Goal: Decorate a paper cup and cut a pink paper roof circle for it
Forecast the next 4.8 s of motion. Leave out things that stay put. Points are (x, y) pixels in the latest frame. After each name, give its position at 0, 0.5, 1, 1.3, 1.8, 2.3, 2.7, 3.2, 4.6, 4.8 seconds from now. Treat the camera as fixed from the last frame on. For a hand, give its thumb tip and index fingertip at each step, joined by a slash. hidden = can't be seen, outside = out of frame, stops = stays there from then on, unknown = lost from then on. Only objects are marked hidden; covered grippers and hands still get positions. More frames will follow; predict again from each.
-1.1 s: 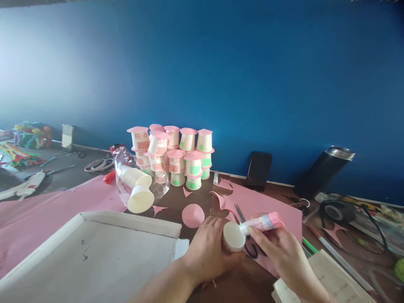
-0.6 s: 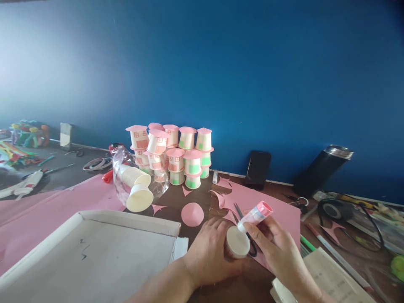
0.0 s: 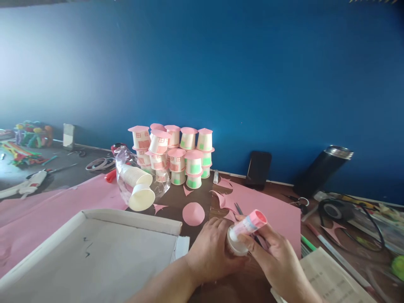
left hand: (244, 259)/(240, 226) (251, 268)/(239, 228) (249, 267)/(238, 229) (248, 264)/(239, 228) stops
right hand: (241, 234)/(237, 218) (240, 230)/(236, 219) (245, 229)/(244, 216) (238, 231)/(233, 217) (243, 231)/(238, 217) (246, 229)/(245, 220) (239, 233)/(239, 227) (241, 233)/(237, 224) (247, 234)/(247, 221) (246, 237)/(246, 228)

